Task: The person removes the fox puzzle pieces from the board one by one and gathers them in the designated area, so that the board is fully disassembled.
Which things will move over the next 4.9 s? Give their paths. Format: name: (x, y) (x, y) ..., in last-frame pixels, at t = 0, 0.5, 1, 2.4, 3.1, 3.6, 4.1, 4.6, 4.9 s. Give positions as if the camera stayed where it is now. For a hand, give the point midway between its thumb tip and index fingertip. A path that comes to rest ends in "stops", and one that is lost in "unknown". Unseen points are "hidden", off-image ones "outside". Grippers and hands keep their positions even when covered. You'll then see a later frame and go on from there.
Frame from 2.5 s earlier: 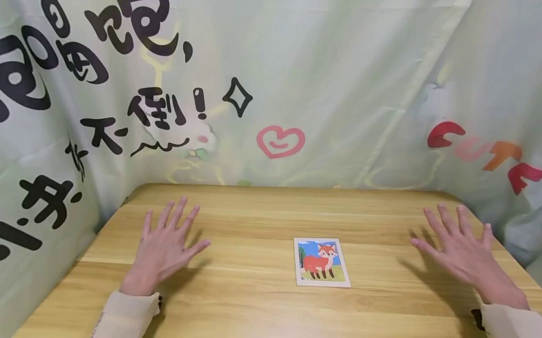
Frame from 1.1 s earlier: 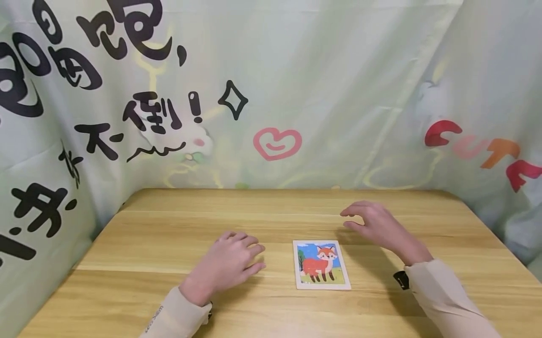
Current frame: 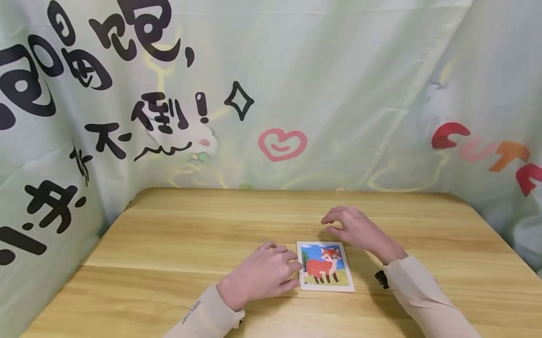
left hand: (304, 278) (314, 297) (311, 300) stops
right hand: (328, 229) (323, 237) (317, 250) (310, 252) (311, 253) (311, 252) (314, 253) (314, 252) (311, 248)

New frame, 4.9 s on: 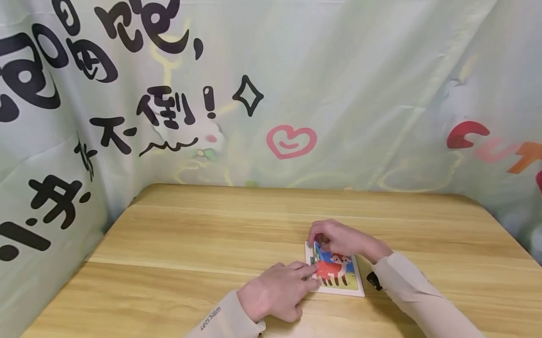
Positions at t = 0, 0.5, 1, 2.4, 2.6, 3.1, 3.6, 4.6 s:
cloud and treetop puzzle piece: (319, 250) (320, 242) (339, 225) (373, 231) stops
right hand: (320, 250) (324, 241) (345, 224) (377, 227) (379, 227) (374, 224) (377, 222) (346, 240)

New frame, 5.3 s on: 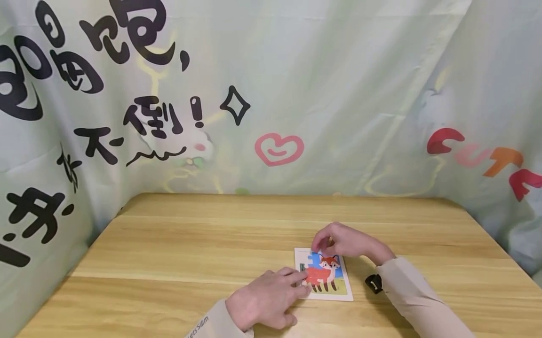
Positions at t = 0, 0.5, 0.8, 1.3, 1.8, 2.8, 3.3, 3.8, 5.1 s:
sky and fox ear puzzle piece: (318, 258) (318, 258) (318, 258) (318, 258) (318, 258) (318, 258) (318, 256) (321, 253) (347, 242)
right hand: (323, 255) (322, 258) (319, 261) (315, 258) (318, 259) (321, 261) (323, 258) (326, 256) (349, 239)

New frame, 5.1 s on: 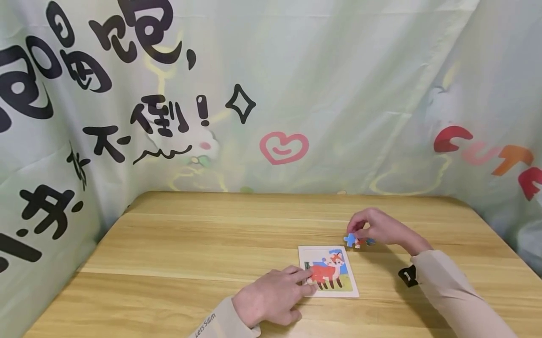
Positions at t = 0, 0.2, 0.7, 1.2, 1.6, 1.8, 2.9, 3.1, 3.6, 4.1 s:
sky and fox ear puzzle piece: (352, 240) (359, 240) (374, 238) (385, 239) stops
right hand: (355, 237) (361, 237) (375, 234) (386, 235) (390, 235) (389, 235) (363, 236) (356, 237) (343, 246) (337, 256)

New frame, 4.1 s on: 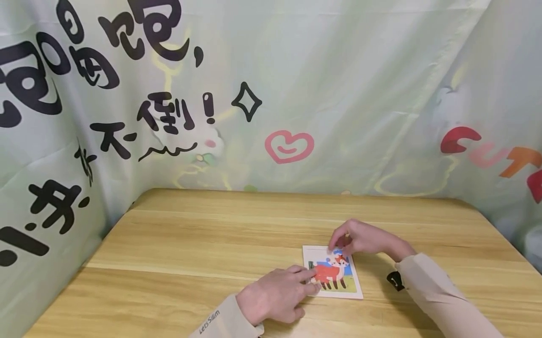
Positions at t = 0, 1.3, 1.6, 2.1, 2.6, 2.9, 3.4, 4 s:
fox face puzzle piece: (340, 258) (340, 258) (340, 257) (341, 256) (340, 248) (344, 240) (356, 238) (372, 239)
right hand: (341, 256) (344, 261) (347, 262) (348, 263) (342, 251) (346, 244) (359, 239) (374, 236)

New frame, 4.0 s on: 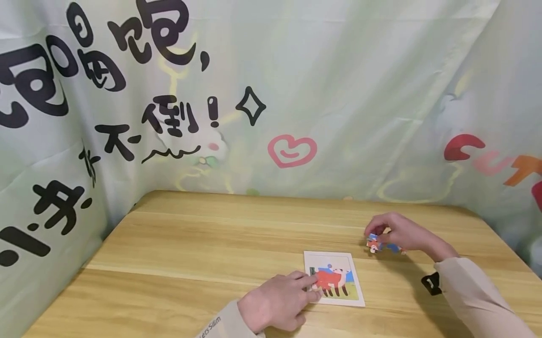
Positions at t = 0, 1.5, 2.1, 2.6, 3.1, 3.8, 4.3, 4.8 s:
fox face puzzle piece: (373, 243) (413, 246) (417, 248) stops
right hand: (376, 240) (416, 241) (415, 240) (383, 233) (354, 238) (336, 251) (322, 263) (319, 270)

